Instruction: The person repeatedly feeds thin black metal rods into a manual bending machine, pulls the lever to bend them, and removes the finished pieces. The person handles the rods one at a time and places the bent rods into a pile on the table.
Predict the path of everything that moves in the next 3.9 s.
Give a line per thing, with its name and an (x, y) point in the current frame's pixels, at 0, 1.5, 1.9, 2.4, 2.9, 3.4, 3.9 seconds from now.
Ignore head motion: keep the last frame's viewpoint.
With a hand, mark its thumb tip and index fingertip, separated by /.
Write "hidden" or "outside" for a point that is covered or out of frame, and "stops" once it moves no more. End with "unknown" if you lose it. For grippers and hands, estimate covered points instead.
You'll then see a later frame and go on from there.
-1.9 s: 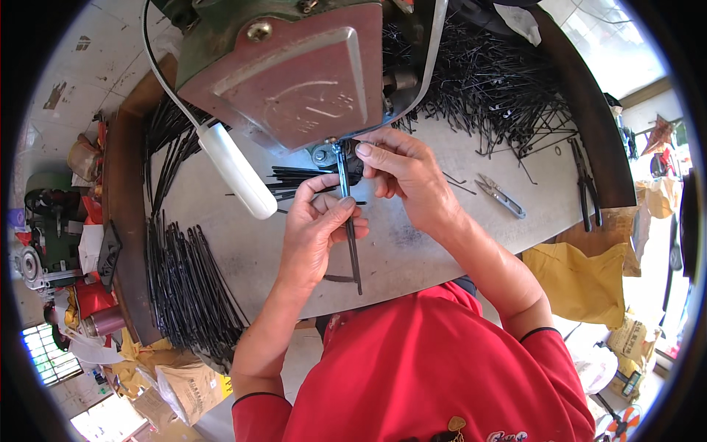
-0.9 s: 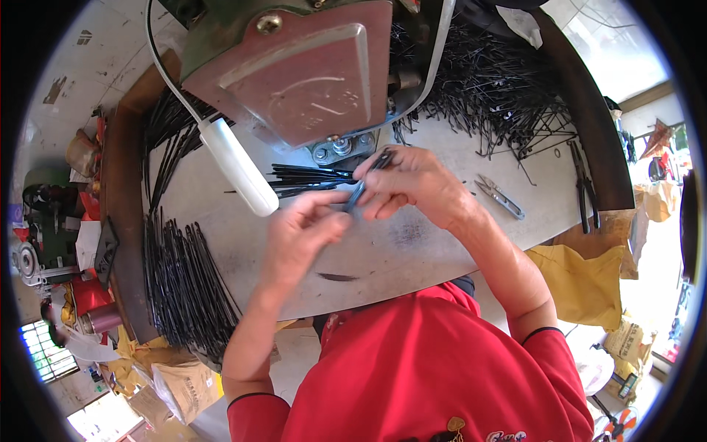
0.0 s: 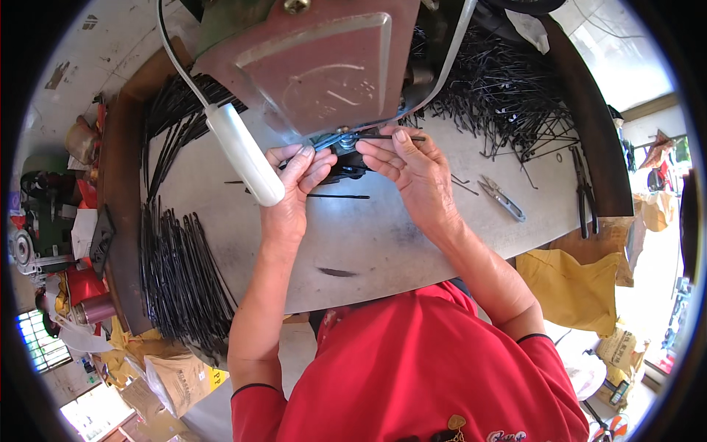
folded black metal rib assembly: (326, 143) (298, 224) (312, 216) (313, 217) (316, 227) (331, 211) (335, 210)
left hand: (306, 149)/(298, 149) (272, 151)/(282, 144) (286, 161)/(294, 152) (291, 169)/(299, 158) (302, 169)/(307, 160) (338, 149)/(337, 142) (342, 146)/(339, 140)
right hand: (406, 129)/(388, 132) (521, 133)/(519, 126) (529, 136)/(520, 122) (524, 137)/(520, 125) (522, 138)/(520, 129) (365, 157)/(365, 169) (361, 146)/(358, 155)

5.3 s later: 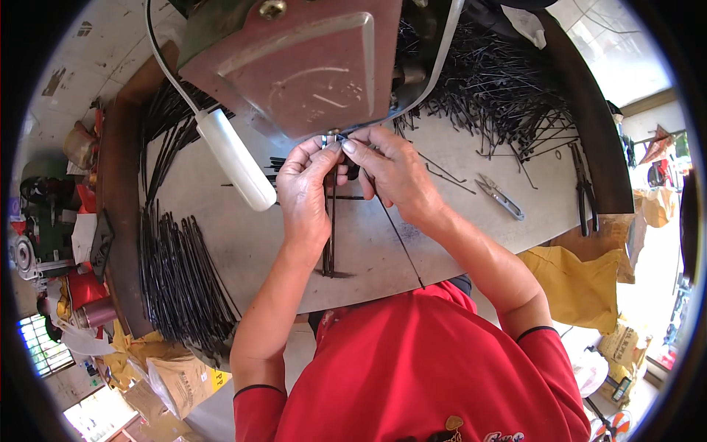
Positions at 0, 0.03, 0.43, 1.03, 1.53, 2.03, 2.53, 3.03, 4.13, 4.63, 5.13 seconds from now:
folded black metal rib assembly: (334, 210) (334, 210) (324, 212) (352, 221) (352, 218) (358, 210) (363, 214) (363, 209) (360, 212) (359, 207) (364, 211)
long thin black rod: (392, 224) (392, 224) (401, 217) (401, 224) (404, 213) (391, 211) (397, 214) (398, 212) (396, 214) (395, 210) (400, 213)
left hand: (333, 143)/(334, 140) (334, 143)/(335, 140) (333, 142)/(333, 140) (350, 162)/(341, 164) (347, 156)/(335, 159) (344, 149)/(331, 153) (350, 151)/(336, 158) (350, 152)/(337, 160) (349, 154)/(337, 158) (342, 149)/(331, 153) (352, 152)/(340, 156)
right hand: (352, 145)/(346, 150) (353, 145)/(346, 150) (353, 144)/(351, 153) (368, 162)/(358, 169) (365, 154)/(357, 163) (358, 149)/(347, 157) (368, 151)/(356, 158) (367, 152)/(357, 158) (368, 151)/(355, 158) (361, 147)/(349, 154) (371, 151)/(358, 157)

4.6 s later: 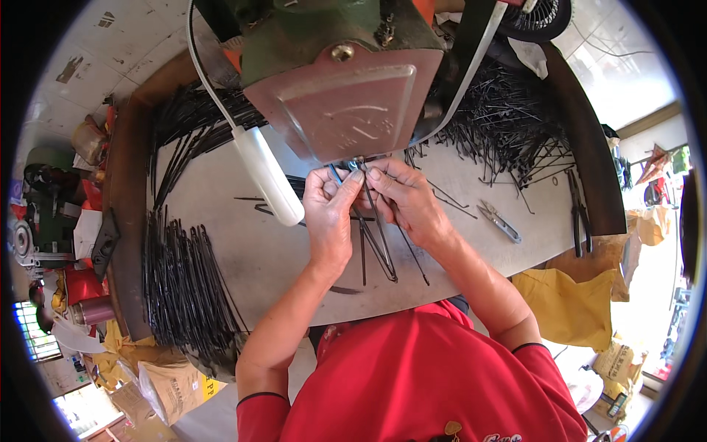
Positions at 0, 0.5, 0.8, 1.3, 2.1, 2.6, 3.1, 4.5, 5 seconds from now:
long thin black rod: (402, 231) (407, 234) (404, 231) (405, 233) (405, 234) (405, 236) (422, 218) hidden hidden
short black metal strut: hidden hidden hidden hidden hidden (298, 222) hidden (293, 219) (327, 224)
short hooked black wire: (455, 207) (455, 207) (455, 207) (455, 207) (455, 207) (455, 207) hidden (447, 190) (406, 193)
left hand: (356, 172)/(345, 175) (365, 175)/(353, 178) (360, 174)/(348, 177) (359, 176)/(348, 180) (359, 175)/(346, 179) (362, 176)/(349, 181) (359, 170)/(345, 174) (279, 231)/(280, 220) (325, 224)/(328, 210)
right hand: (374, 171)/(361, 176) (383, 175)/(370, 179) (377, 173)/(364, 177) (378, 175)/(365, 180) (377, 173)/(364, 179) (380, 175)/(368, 181) (374, 170)/(366, 180) (464, 196)/(467, 193) (402, 215)/(399, 218)

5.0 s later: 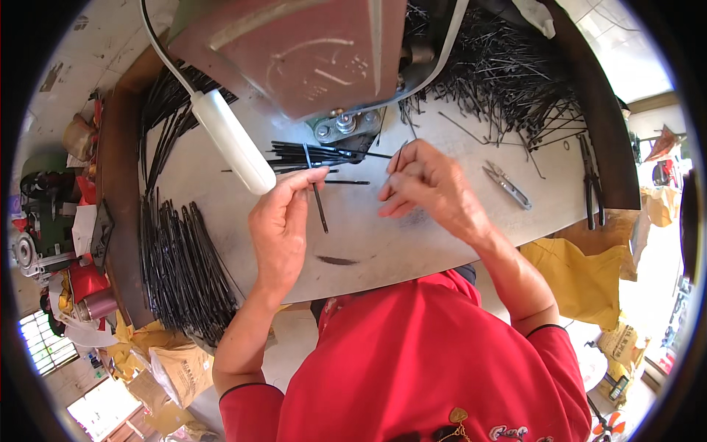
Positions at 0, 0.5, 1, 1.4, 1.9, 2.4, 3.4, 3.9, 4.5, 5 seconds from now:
short black metal strut: (316, 191) (317, 144) (325, 144) (326, 144) (345, 156) (366, 171) (392, 199) (390, 189) (388, 194) (369, 158)
short hooked black wire: (400, 152) (363, 154) hidden hidden hidden hidden hidden hidden hidden hidden
folded black metal rib assembly: hidden hidden hidden hidden hidden hidden (199, 147) (249, 172) (338, 217) (333, 192)
left hand: (313, 192)/(315, 175) (320, 147)/(320, 126) (332, 135)/(333, 120) (332, 134)/(333, 123) (336, 140)/(339, 129) (355, 147)/(356, 139) (245, 136)/(247, 126) (265, 130)/(268, 120) (349, 181)/(340, 154) (335, 138)/(329, 121)
right hand: (398, 178)/(395, 181) (389, 170)/(389, 164) (375, 153)/(368, 135) (372, 149)/(370, 132) (375, 149)/(372, 135) (380, 160)/(372, 144) (388, 207)/(386, 195) (382, 184)/(373, 185) (377, 197)/(386, 201) (362, 138)/(360, 144)

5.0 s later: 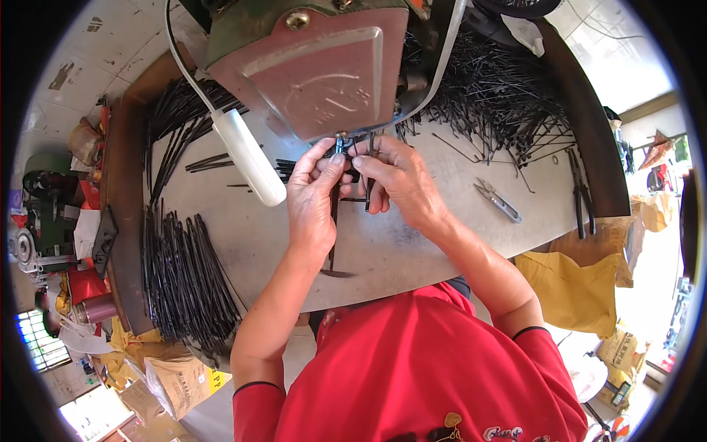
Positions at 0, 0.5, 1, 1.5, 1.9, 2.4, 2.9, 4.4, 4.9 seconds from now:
short black metal strut: (369, 177) (369, 178) (375, 172) (362, 172) (371, 160) (390, 142) (390, 136) hidden hidden
folded black metal rib assembly: (335, 208) (335, 209) (325, 219) (353, 218) (350, 189) (308, 154) (312, 156) (308, 229) (334, 212)
long thin black rod: hidden hidden hidden hidden hidden hidden hidden (506, 162) (392, 223)
left hand: (338, 158)/(332, 141) (338, 159)/(337, 144) (339, 157)/(331, 147) (352, 194)/(347, 179) (342, 205)/(335, 182) (305, 157)/(300, 152) (310, 158)/(307, 155) (287, 167)/(290, 163) (337, 153)/(335, 146)
right hand: (363, 158)/(360, 163) (363, 162)/(359, 162) (361, 159)/(364, 169) (353, 167)/(355, 171) (364, 161)/(364, 165) (404, 132)/(394, 136) (400, 129)/(394, 132) (541, 146)/(536, 133) (357, 156)/(358, 164)

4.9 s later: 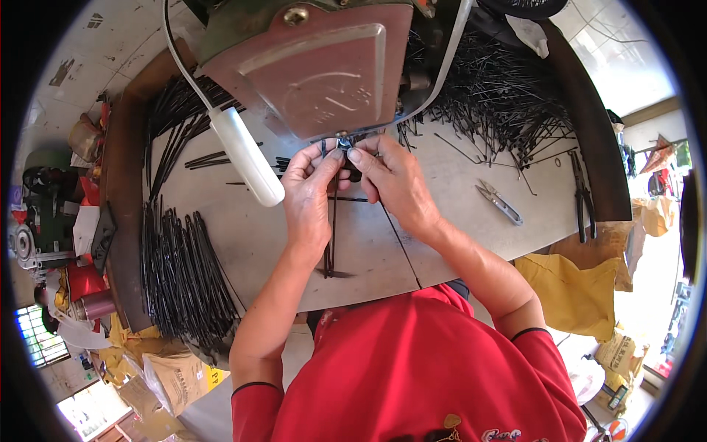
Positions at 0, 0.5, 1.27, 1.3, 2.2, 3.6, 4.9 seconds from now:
folded black metal rib assembly: (334, 212) (336, 210) (324, 210) (324, 211) (362, 223) stops
long thin black rod: (392, 224) (391, 226) (405, 215) (405, 216) (406, 225) (404, 212) (407, 213)
right hand: (358, 155)/(359, 163) (362, 150)/(360, 158) (360, 144)/(355, 151) (360, 144)/(356, 152) (377, 168)/(364, 171) (373, 156)/(359, 160) (377, 157)/(361, 161)

